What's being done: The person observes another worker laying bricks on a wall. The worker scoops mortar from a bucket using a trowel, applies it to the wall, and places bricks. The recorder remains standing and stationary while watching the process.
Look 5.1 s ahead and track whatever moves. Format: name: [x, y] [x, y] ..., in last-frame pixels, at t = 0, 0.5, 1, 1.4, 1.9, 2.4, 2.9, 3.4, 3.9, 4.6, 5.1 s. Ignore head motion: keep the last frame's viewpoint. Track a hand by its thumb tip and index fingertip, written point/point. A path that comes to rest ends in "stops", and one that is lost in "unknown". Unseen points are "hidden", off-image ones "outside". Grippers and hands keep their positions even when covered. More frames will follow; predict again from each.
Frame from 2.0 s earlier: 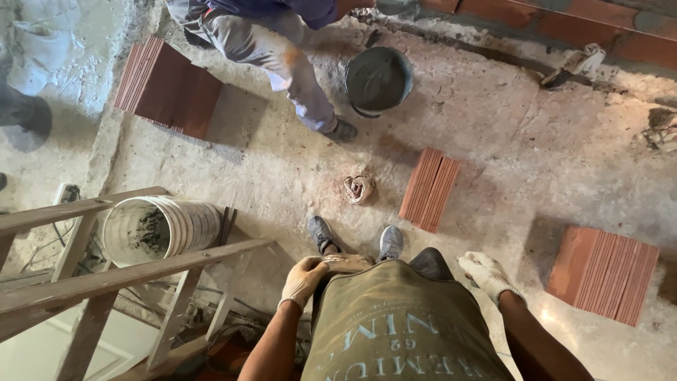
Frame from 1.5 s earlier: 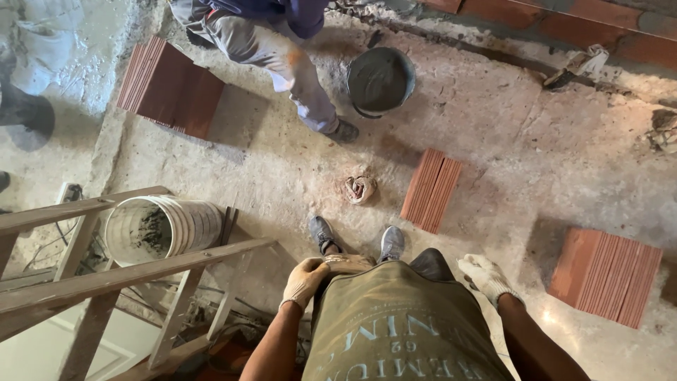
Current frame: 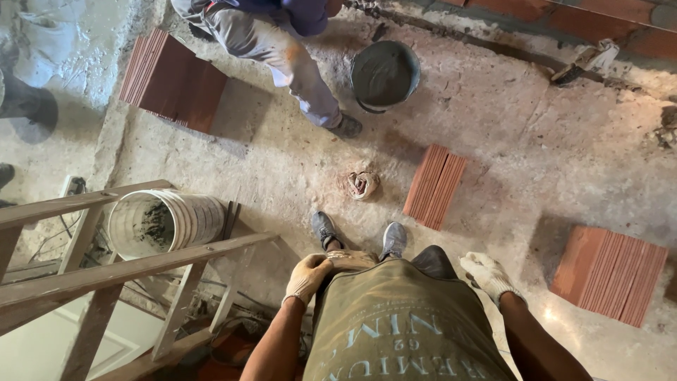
left hand: [335, 259]/[326, 257] [335, 259]/[325, 257] [334, 261]/[325, 260] [332, 264]/[325, 261] [333, 266]/[325, 262] [328, 273]/[329, 268] [327, 274]/[328, 270] [326, 279]/[328, 278] [323, 279]/[323, 276] [335, 273]/[332, 269] [335, 271]/[334, 271]
right hand: [457, 259]/[468, 256] [459, 257]/[467, 255] [458, 259]/[468, 256] [457, 261]/[468, 256] [456, 262]/[465, 258] [461, 261]/[462, 263] [461, 261]/[464, 267] [454, 260]/[462, 257] [451, 263]/[458, 267] [460, 267]/[463, 262] [459, 265]/[464, 259]

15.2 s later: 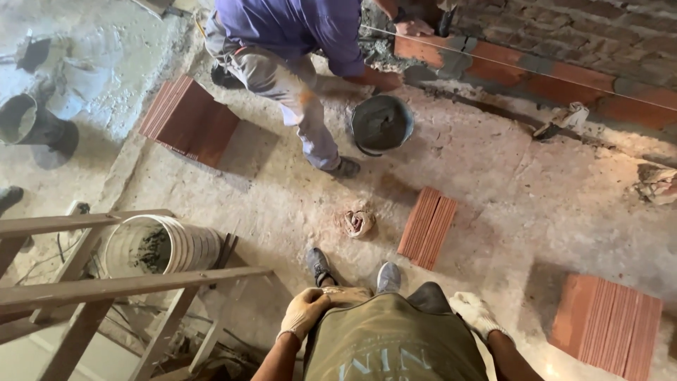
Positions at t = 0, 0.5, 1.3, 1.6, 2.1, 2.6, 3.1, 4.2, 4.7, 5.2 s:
right hand: [451, 297]/[456, 299] [453, 298]/[457, 295] [453, 289]/[455, 290] [452, 286]/[456, 283] [448, 289]/[450, 296] [445, 292]/[449, 297] [445, 290]/[449, 298] [444, 293]/[453, 291] stops

